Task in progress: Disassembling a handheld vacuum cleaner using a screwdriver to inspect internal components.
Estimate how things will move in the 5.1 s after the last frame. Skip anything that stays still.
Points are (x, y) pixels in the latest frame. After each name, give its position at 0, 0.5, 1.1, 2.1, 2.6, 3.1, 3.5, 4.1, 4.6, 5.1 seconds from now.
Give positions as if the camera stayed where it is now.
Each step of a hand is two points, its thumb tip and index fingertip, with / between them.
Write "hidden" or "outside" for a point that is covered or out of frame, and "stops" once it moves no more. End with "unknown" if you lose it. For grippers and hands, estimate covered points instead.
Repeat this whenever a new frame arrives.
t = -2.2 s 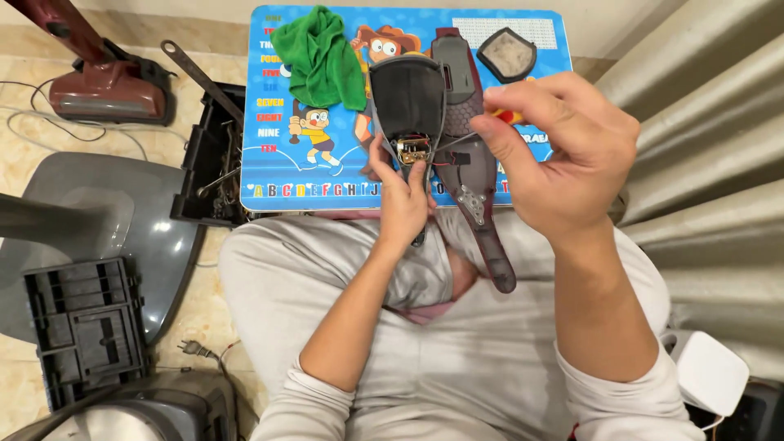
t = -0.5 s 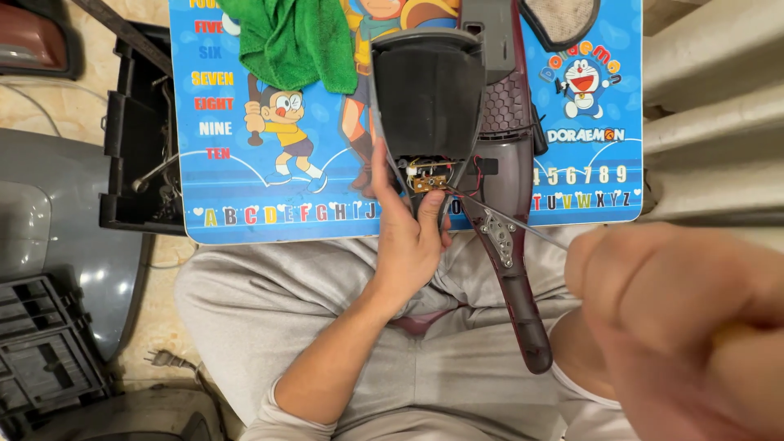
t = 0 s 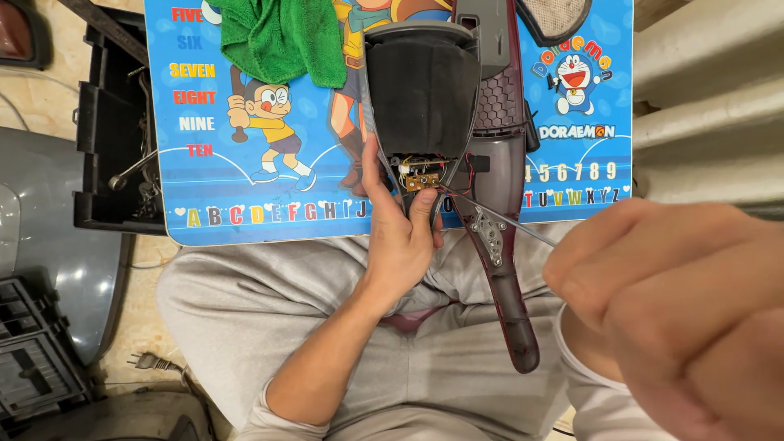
red and yellow screwdriver: hidden hidden (509, 218) (593, 237) (609, 225) (613, 233) (616, 224) (621, 236) (595, 233) (605, 239)

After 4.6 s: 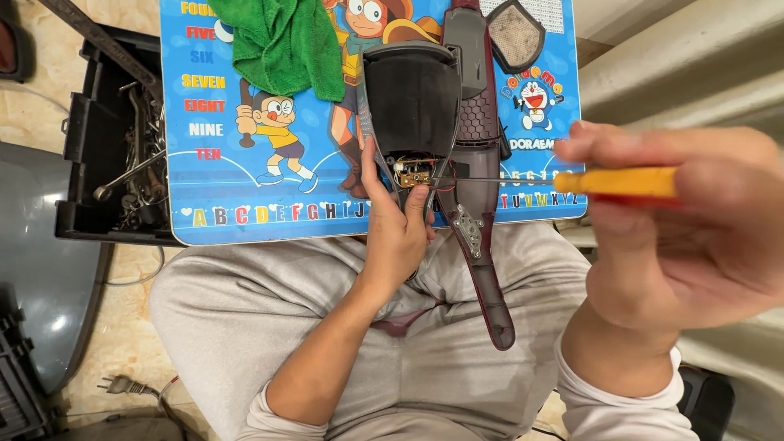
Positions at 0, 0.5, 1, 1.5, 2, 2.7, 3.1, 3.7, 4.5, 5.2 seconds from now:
red and yellow screwdriver: (566, 183) (573, 189) (589, 200) (617, 179) (538, 221) (458, 215) (463, 207) (682, 231) (571, 223) (575, 228)
right hand: (612, 207)/(695, 180) (605, 198)/(679, 209) (598, 197)/(712, 204) (668, 194)/(780, 191) (469, 212)/(491, 185) (458, 191)/(445, 184) (447, 196)/(441, 192) (726, 247)/(678, 209) (646, 253)/(624, 212) (652, 260)/(617, 222)

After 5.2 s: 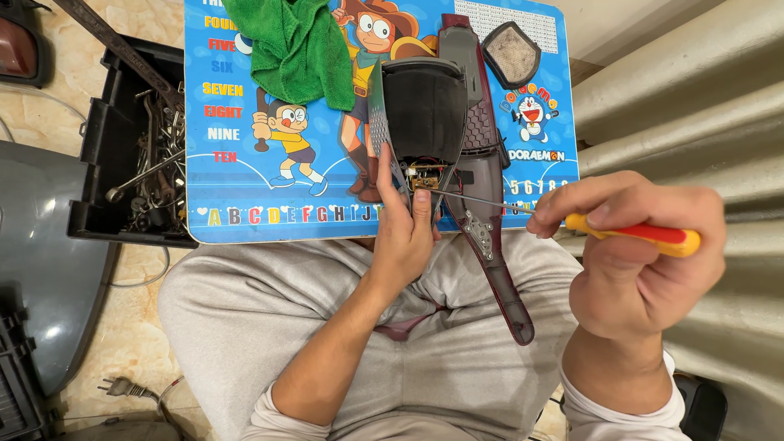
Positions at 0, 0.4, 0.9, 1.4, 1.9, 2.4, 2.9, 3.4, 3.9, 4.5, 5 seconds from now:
red and yellow screwdriver: (572, 220) (570, 217) (571, 226) (566, 199) (550, 205) (536, 203) (537, 236) (557, 205) (550, 223) (535, 254) (502, 200)
right hand: (639, 244)/(609, 216) (630, 237)/(610, 210) (633, 251)/(612, 220) (627, 210)/(709, 198) (573, 221)/(625, 209) (563, 212)/(592, 186) (594, 260)/(539, 236) (604, 239)/(642, 202) (610, 235)/(589, 200) (568, 308)/(544, 247) (695, 238)/(631, 246)

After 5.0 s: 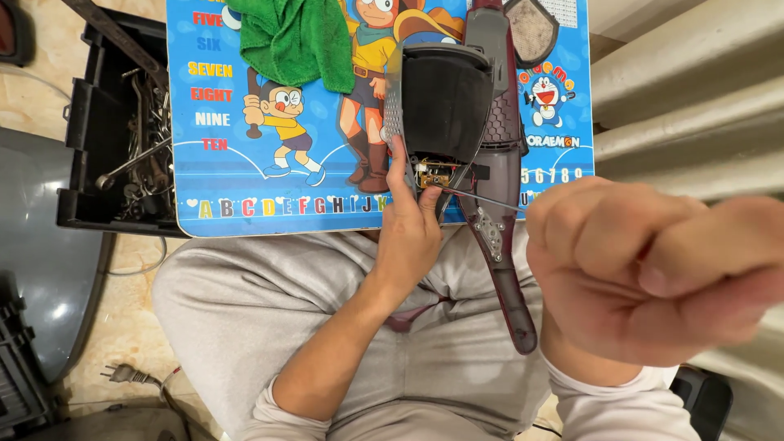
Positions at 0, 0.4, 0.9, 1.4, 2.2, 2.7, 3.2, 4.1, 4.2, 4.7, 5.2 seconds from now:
red and yellow screwdriver: (521, 209) (505, 216) (521, 218) (498, 219) (517, 212) (512, 225) (511, 225) outside outside (696, 141) (662, 137)
left hand: (433, 190)/(394, 143) (432, 193)/(398, 143) (435, 195)/(399, 145) (433, 193)/(396, 143) (434, 191)/(395, 144) (434, 194)/(397, 146) (435, 192)/(396, 145) (426, 194)/(385, 146) (427, 192)/(385, 144) (431, 181)/(380, 134) (438, 179)/(385, 127)
right hand: (777, 280)/(673, 268) (683, 295)/(647, 307) (717, 289)/(644, 293) (732, 303)/(622, 299) (754, 285)/(632, 277) (654, 331)/(659, 298) (726, 315)/(623, 312) outside outside/(728, 192) (546, 197)/(534, 193) (525, 175)/(532, 157)

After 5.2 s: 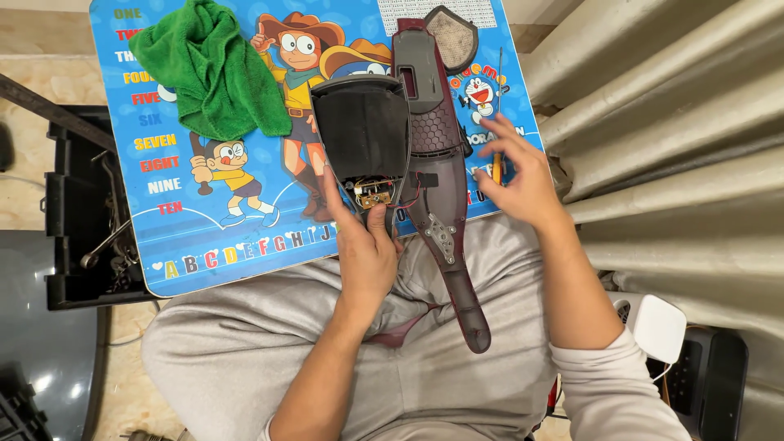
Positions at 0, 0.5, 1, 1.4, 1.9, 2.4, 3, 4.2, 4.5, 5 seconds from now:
red and yellow screwdriver: (497, 137) (413, 131) stops
black-handled screwdriver: (466, 141) (466, 131) (575, 93) (469, 207) (400, 190) (402, 202) (403, 222) (376, 220) (369, 217) (395, 212)
left hand: (380, 199)/(320, 162) (379, 200)/(321, 164) (380, 209)/(334, 170) stops
right hand: (477, 173)/(479, 156) (469, 143)/(466, 124) (632, 97)/(639, 73) (515, 206)/(509, 181) (437, 177)/(416, 174) (441, 195)/(420, 189) (432, 216)/(416, 237) (380, 235)/(408, 209) (385, 240)/(397, 215) (398, 230)/(430, 212)

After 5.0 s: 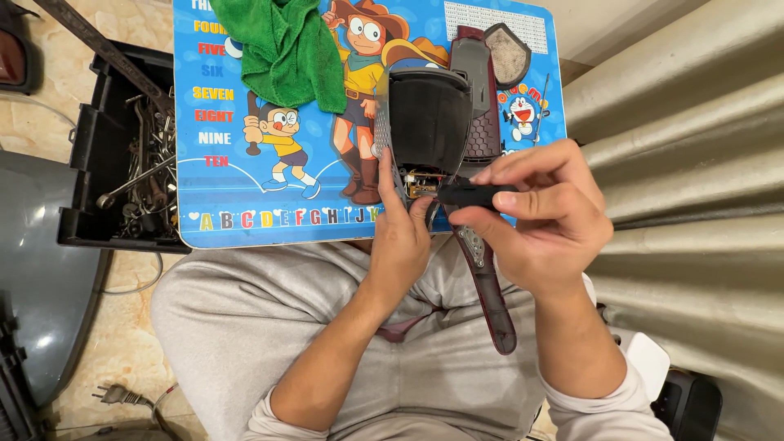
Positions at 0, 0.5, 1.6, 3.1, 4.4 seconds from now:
black-handled screwdriver: (469, 195) (462, 188) (463, 189) (470, 174) (555, 189)
right hand: (462, 214)/(503, 201) (474, 199)/(500, 181) (477, 211)/(499, 194) (490, 185)/(515, 173) (538, 184)/(522, 160)

